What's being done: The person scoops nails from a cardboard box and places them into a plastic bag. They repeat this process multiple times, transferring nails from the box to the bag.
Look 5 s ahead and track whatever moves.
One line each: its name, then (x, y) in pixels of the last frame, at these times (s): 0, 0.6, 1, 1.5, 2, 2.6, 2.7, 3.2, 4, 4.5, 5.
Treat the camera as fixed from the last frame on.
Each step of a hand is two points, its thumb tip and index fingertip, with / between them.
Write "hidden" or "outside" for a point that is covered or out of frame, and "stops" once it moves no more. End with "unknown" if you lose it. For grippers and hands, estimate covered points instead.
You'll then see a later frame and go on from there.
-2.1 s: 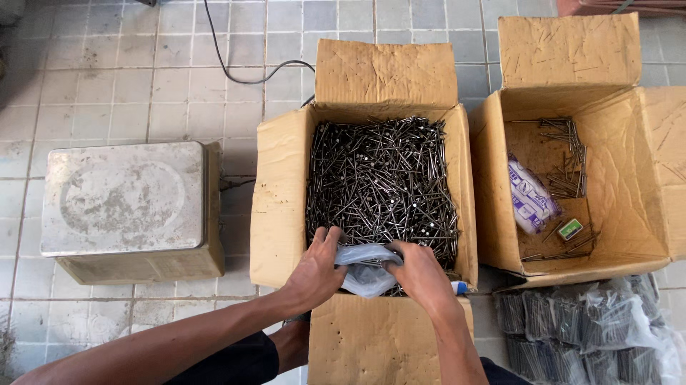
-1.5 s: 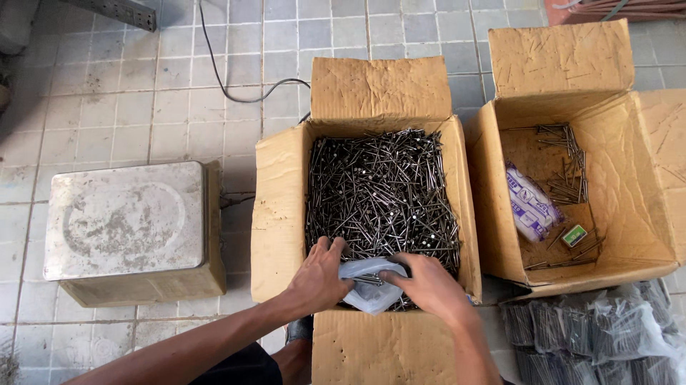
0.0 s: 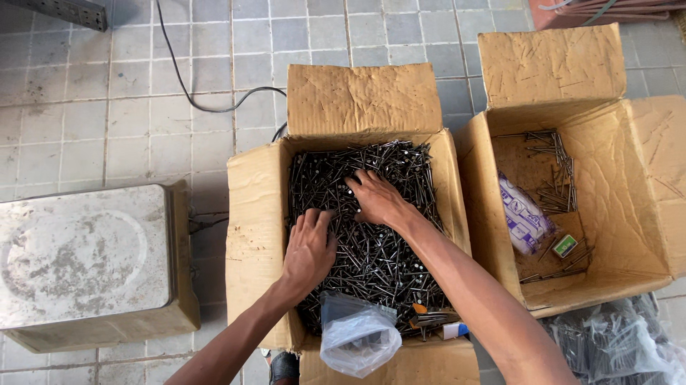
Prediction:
handful of steel nails: hidden hidden hidden hidden hidden hidden hidden hidden (386, 199) (396, 211) (405, 217)
left hand: (329, 240)/(336, 224) (337, 244)/(339, 229) (338, 246)/(338, 231) (335, 242)/(334, 231) (337, 243)/(334, 232) (337, 244)/(334, 231) (337, 244)/(334, 231) (338, 240)/(335, 233) (374, 193)/(361, 186) (390, 190)/(386, 197) (409, 195)/(407, 206)
right hand: (356, 224)/(348, 185) (356, 226)/(356, 193) (356, 215)/(354, 191) (363, 208)/(359, 194) (350, 207)/(358, 190) (348, 208)/(362, 193) (352, 207)/(363, 192) (366, 205)/(363, 198) (397, 175)/(405, 183) (407, 199)/(400, 206) (399, 200)/(397, 205)

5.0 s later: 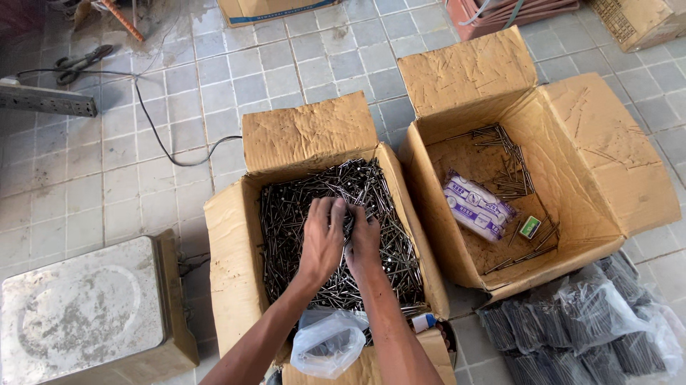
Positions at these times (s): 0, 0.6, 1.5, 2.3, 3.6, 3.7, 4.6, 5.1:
handful of steel nails: (348, 221) (357, 228) (359, 227) (367, 226) (373, 206) (373, 207) (358, 221) (339, 214)
left hand: (338, 200)/(347, 212) (357, 247)/(353, 214) (360, 267)/(364, 248) (353, 247)/(344, 262) (341, 240)/(355, 244) (342, 240)/(358, 234) (333, 227)/(349, 228) (328, 224)/(330, 244)
right hand: (345, 208)/(345, 213) (357, 209)/(347, 209) (364, 204)/(358, 214) (364, 209)/(364, 218) (372, 198)/(372, 198) (369, 202)/(368, 200) (338, 232)/(344, 224) (328, 220)/(323, 224)

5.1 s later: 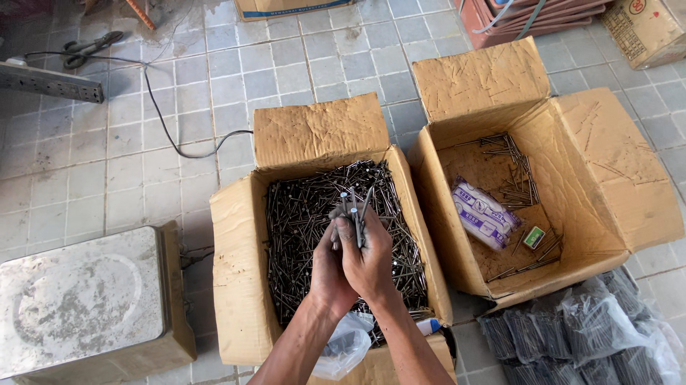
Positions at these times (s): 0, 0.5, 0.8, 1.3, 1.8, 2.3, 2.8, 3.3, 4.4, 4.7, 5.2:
clear plastic bag: (345, 346) (345, 346) (345, 346) (345, 346) (345, 346) (345, 346) (345, 346) (345, 346) (345, 346) (345, 346) (334, 330)
handful of steel nails: (353, 214) (359, 220) (361, 219) (357, 226) (356, 231) (358, 234) (364, 231) (363, 235) (355, 247) (385, 248) (350, 299)
left hand: (339, 223)/(341, 243) (342, 215)/(350, 245) (340, 221)/(344, 249) (333, 216)/(340, 245) (335, 221)/(356, 228) (329, 215)/(353, 226) (328, 216)/(349, 229) (332, 218)/(359, 227) (331, 227)/(366, 228) (331, 232)/(362, 235) (316, 332)/(315, 317)
right hand: (344, 220)/(338, 223) (353, 218)/(344, 231) (353, 219)/(347, 229) (346, 216)/(343, 225) (331, 221)/(337, 229) (343, 225)/(346, 209) (338, 221)/(350, 235) (334, 231)/(344, 209) (325, 246)/(334, 250) (381, 234)/(372, 251) (341, 297)/(338, 306)

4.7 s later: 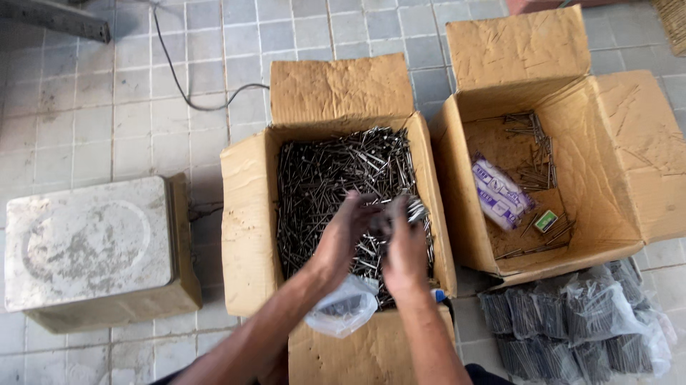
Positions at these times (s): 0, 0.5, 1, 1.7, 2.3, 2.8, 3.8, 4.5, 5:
clear plastic bag: (343, 306) (339, 295) (327, 281) (329, 283) (336, 288) (344, 288) (339, 308) stops
handful of steel nails: (403, 216) (364, 263) (329, 268) (324, 286) hidden hidden hidden hidden hidden
left hand: (351, 194)/(380, 201) (323, 293)/(323, 279) (324, 288)/(323, 286) (317, 290)/(320, 287) (327, 295)/(329, 285) (331, 300)/(336, 284) (322, 307)/(319, 298) (328, 234)/(323, 241) (330, 228)/(324, 231)
right hand: (401, 201)/(388, 219) (355, 260)/(351, 269) (323, 268)/(323, 276) (322, 298)/(321, 290) (328, 282)/(338, 290) (327, 285)/(330, 294) (369, 276)/(381, 269) (336, 256)/(378, 232) (338, 252)/(374, 229)

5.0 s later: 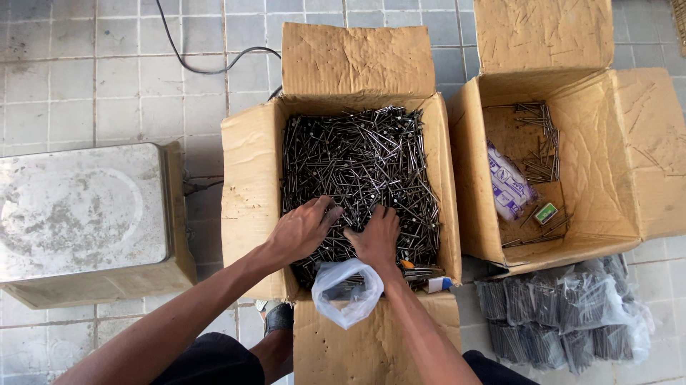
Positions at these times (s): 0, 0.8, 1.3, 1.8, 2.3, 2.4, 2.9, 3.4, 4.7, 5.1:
handful of steel nails: hidden hidden hidden hidden hidden hidden hidden (352, 217) (375, 191) (386, 192)
left hand: (342, 212)/(333, 215) (342, 217)/(330, 220) (344, 220)/(334, 222) (343, 223)/(335, 224) (340, 222)/(334, 221) (341, 222)/(334, 222) (342, 221)/(335, 218) (340, 217)/(334, 215) (372, 174)/(378, 161) (394, 179)/(399, 164)
right hand: (341, 236)/(378, 214) (339, 231)/(371, 215) (339, 236)/(362, 223) (342, 236)/(362, 226) (349, 239)/(362, 221) (351, 239)/(362, 221) (352, 229)/(362, 213) (357, 227)/(366, 216) (375, 179)/(375, 179) (385, 172)/(380, 173)

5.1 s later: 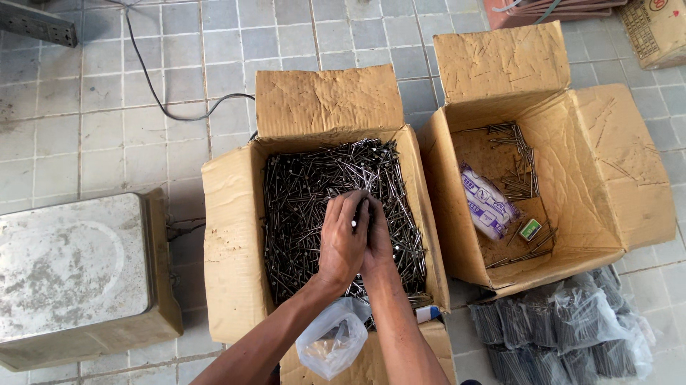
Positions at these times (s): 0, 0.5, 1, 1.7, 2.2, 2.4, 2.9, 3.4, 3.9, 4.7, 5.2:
handful of steel nails: (362, 222) (368, 214) (371, 218) (382, 193) (371, 202) (370, 195) (372, 207) (372, 216) (363, 219) (376, 209) (374, 217)
left hand: (366, 211)/(369, 196) (371, 205)/(374, 191) (363, 218)/(364, 208) (336, 197)/(366, 212) (345, 198)/(359, 219) (345, 199)/(361, 217) (346, 199)/(359, 214) (352, 198)/(373, 203) (319, 209)/(342, 188) (342, 187)/(370, 210) (343, 193)/(371, 204)
right hand: (362, 202)/(357, 203) (369, 200)/(358, 201) (383, 195)/(371, 200) (368, 183)/(365, 187) (358, 190)/(360, 200) (347, 189)/(364, 182) (355, 192)/(348, 199) (363, 196)/(358, 196) (319, 234)/(404, 174) (339, 199)/(405, 160) (342, 202)/(356, 191)

